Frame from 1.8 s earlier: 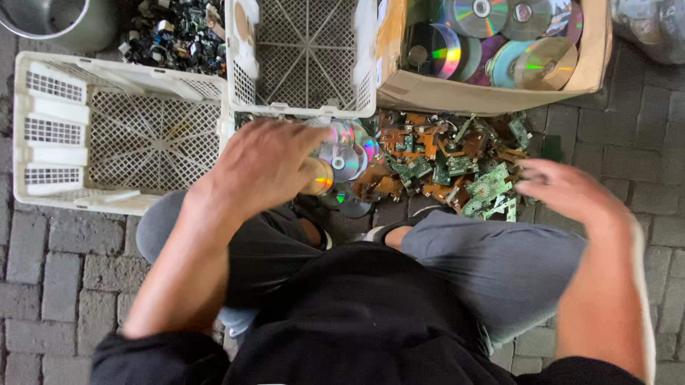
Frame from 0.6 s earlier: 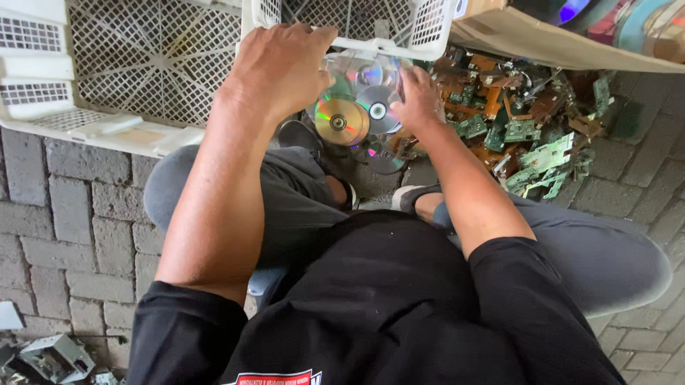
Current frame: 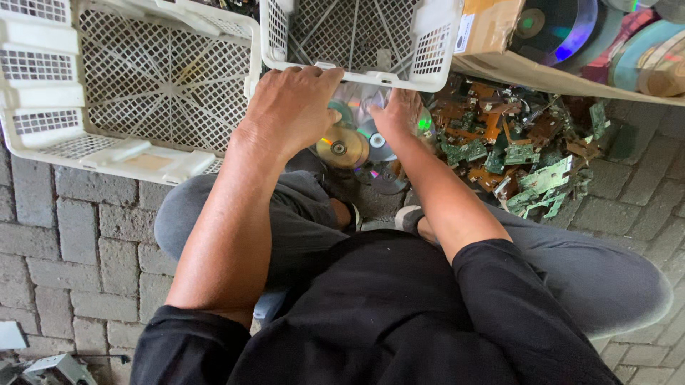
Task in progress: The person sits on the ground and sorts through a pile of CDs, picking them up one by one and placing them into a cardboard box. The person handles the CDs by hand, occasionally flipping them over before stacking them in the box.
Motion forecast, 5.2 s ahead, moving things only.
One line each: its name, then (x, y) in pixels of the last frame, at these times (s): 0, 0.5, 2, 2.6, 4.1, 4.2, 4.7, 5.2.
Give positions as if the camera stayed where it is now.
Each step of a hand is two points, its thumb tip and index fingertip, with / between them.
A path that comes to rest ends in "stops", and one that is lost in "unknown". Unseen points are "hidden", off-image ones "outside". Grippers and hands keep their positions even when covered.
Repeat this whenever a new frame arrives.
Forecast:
stack of CDs: (383, 115) (376, 115) (420, 123) (480, 65) (492, 99) (487, 98) (451, 92) (442, 85)
silver CD: hidden hidden (426, 123) (528, 61) (559, 97) (547, 99) (543, 64) (602, 29)
pink and white printed CD: hidden hidden hidden hidden hidden hidden (488, 70) (475, 64)
silver CD with green marking: hidden hidden hidden (501, 11) (512, 58) (509, 55) (468, 36) (451, 28)
left hand: (336, 115)/(331, 81) (334, 106)/(328, 86) (407, 127)/(381, 56) (432, 65)/(422, 31) (499, 106)/(503, 82) (494, 100)/(494, 82) (467, 85)/(465, 69) (448, 75)/(445, 50)
right hand: (367, 106)/(398, 76) (365, 113)/(379, 103) (450, 127)/(470, 113) (543, 95)/(571, 74) (580, 97)/(581, 81) (575, 95)/(577, 86) (577, 69)/(584, 61) (638, 37)/(643, 18)

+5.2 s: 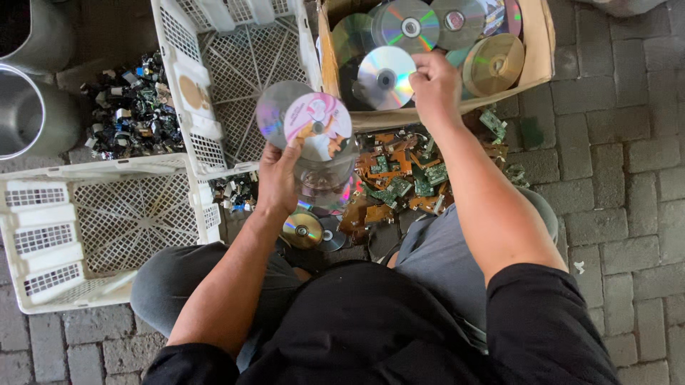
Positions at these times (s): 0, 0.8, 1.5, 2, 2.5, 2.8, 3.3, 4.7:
stack of CDs: (316, 148) (325, 157) (323, 151) (328, 158) (334, 159) (326, 153) (325, 152) (341, 160)
silver CD: (386, 78) (363, 84) (363, 84) hidden hidden hidden hidden hidden
pink and white printed CD: (318, 127) (330, 139) (403, 55) (387, 80) (365, 84) (365, 84) (365, 84) hidden
translucent grey disc: hidden hidden (337, 150) (341, 158) (347, 160) (344, 151) (407, 77) hidden
silver CD with green marking: (287, 113) (302, 120) (304, 119) (310, 126) (320, 129) (307, 121) (306, 121) (368, 85)
left hand: (299, 141)/(295, 127) (309, 144)/(311, 140) (297, 144)/(296, 156) (305, 151)/(307, 142) (313, 153)/(320, 142) (305, 149)/(309, 142) (301, 145)/(306, 138) (318, 148)/(321, 133)
right hand: (416, 73)/(412, 62) (347, 128)/(348, 112) (432, 60)/(434, 51) (410, 85)/(407, 74) (374, 93)/(371, 93) (354, 137)/(352, 116) (432, 63)/(425, 65) (389, 87)/(382, 80)

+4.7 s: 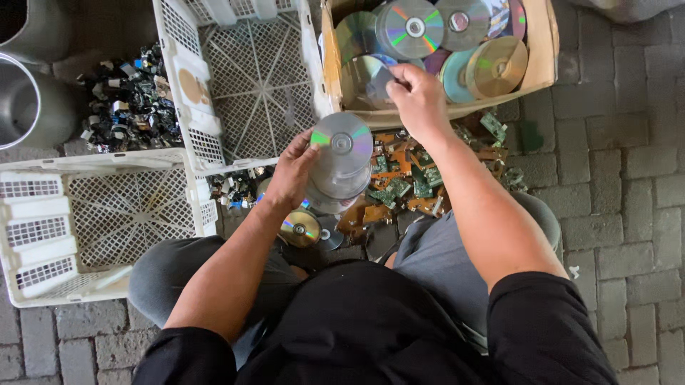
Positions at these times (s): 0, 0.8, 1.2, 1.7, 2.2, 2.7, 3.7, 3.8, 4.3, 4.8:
stack of CDs: (340, 158) (354, 89) (393, 67) (386, 63) (383, 76) (371, 124) (385, 120) (365, 128) (362, 152) (354, 142)
shiny silver CD: hidden (291, 89) (291, 89) (293, 85) (296, 93) (255, 37) (419, 61) stops
silver-grey CD: (341, 143) (354, 70) (395, 52) (389, 49) (385, 64) (368, 114) (386, 99) (372, 109) (364, 132) (381, 102)
left hand: (317, 145)/(320, 130) (303, 87)/(301, 58) (291, 115)/(286, 104) (299, 108)/(294, 84) (303, 112)/(291, 98) (281, 66)/(256, 42) (329, 142)/(346, 126) (334, 161)/(350, 145) (354, 159)/(351, 156) (346, 152)/(340, 142)
right hand: (390, 86)/(384, 78) (352, 109)/(362, 85) (393, 84)/(402, 73) (387, 76)/(397, 67) (386, 90)/(398, 84) (384, 124)/(380, 107) (391, 125)/(396, 112) (376, 126)/(375, 113) (393, 136)/(403, 100) (405, 105)/(411, 101)

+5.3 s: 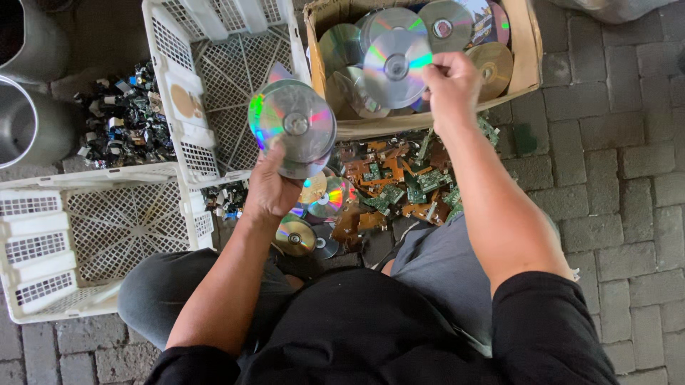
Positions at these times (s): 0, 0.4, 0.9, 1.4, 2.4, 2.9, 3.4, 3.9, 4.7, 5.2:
stack of CDs: (292, 128) (298, 138) (307, 142) (317, 146) stops
silver-grey CD: (397, 67) (369, 81) (383, 76) (406, 81) (394, 86) stops
clear plastic disc: (296, 123) (301, 135) (310, 139) (320, 145) (331, 151) (343, 146) (400, 75) (428, 78) (443, 65) (450, 73)
left hand: (283, 144)/(279, 129) (279, 152)/(290, 135) (284, 154)/(299, 141) (298, 156)/(300, 141) (317, 162)/(307, 148) (311, 158)/(306, 153) (304, 156)/(298, 140) (304, 157)/(297, 140) stops
right hand: (426, 70)/(430, 63) (396, 73)/(399, 72) (409, 67)/(408, 66) (436, 68)/(434, 61) (347, 131)/(350, 120) (356, 132)/(362, 126) (419, 73)/(423, 61) (453, 63)/(453, 60) (476, 53)/(473, 47) (486, 63)/(486, 52)

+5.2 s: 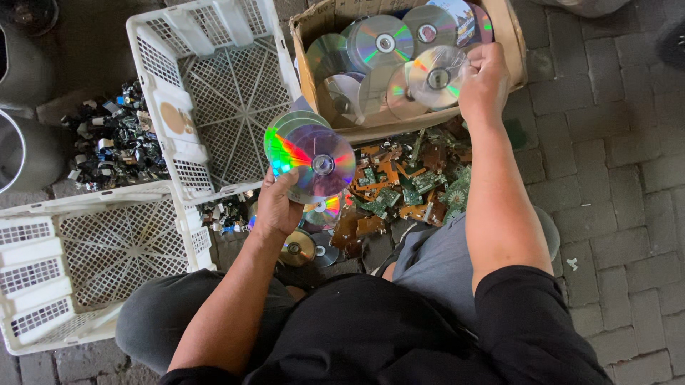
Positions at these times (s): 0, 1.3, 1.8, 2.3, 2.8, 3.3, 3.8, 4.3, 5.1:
purple disc: (322, 165) (329, 163) (440, 60) (455, 71) (455, 81) stops
purple disc: hidden hidden (309, 156) (310, 158) (313, 158) (318, 158) (335, 148) (467, 58) (472, 76)
right hand: (472, 66)/(471, 56) (348, 153)/(344, 131) (462, 73)/(462, 51) (464, 87)/(470, 66) (451, 86)/(470, 69) (389, 98)/(386, 94) (358, 139)/(355, 116) (489, 68)/(486, 50) (441, 93)/(451, 72)

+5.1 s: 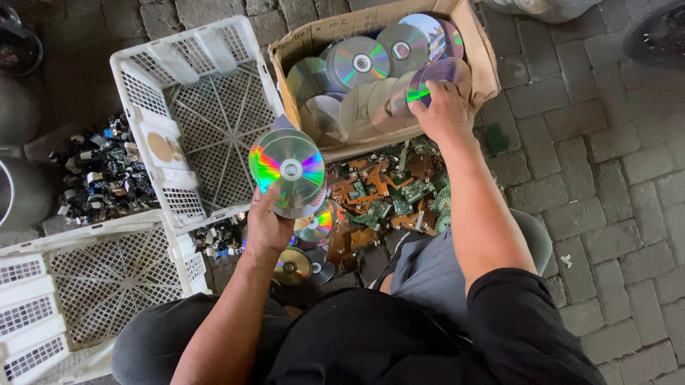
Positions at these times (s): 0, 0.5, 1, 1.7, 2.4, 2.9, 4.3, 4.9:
stack of CDs: (288, 172) (292, 170) (292, 170) (280, 171) (280, 169) (276, 167) (275, 161) (264, 156)
green-tinted CD: (291, 170) (299, 168) (307, 168) (340, 91) (312, 93) stops
green-tinted CD: hidden hidden hidden (281, 175) (285, 174) (287, 175) (350, 83) (344, 84)
left hand: (276, 184)/(274, 173) (281, 184)/(277, 175) (276, 180)/(280, 172) (255, 181)/(266, 165) (251, 179)/(269, 165) (254, 178)/(265, 169) (261, 176)/(259, 165) (253, 175)/(254, 166)
right hand: (419, 102)/(427, 82) (359, 113)/(361, 102) (320, 158)/(320, 145) (361, 95)/(366, 73) (339, 105)/(337, 79) (308, 163)/(307, 141) (383, 88)/(387, 80) (314, 168)/(313, 157)

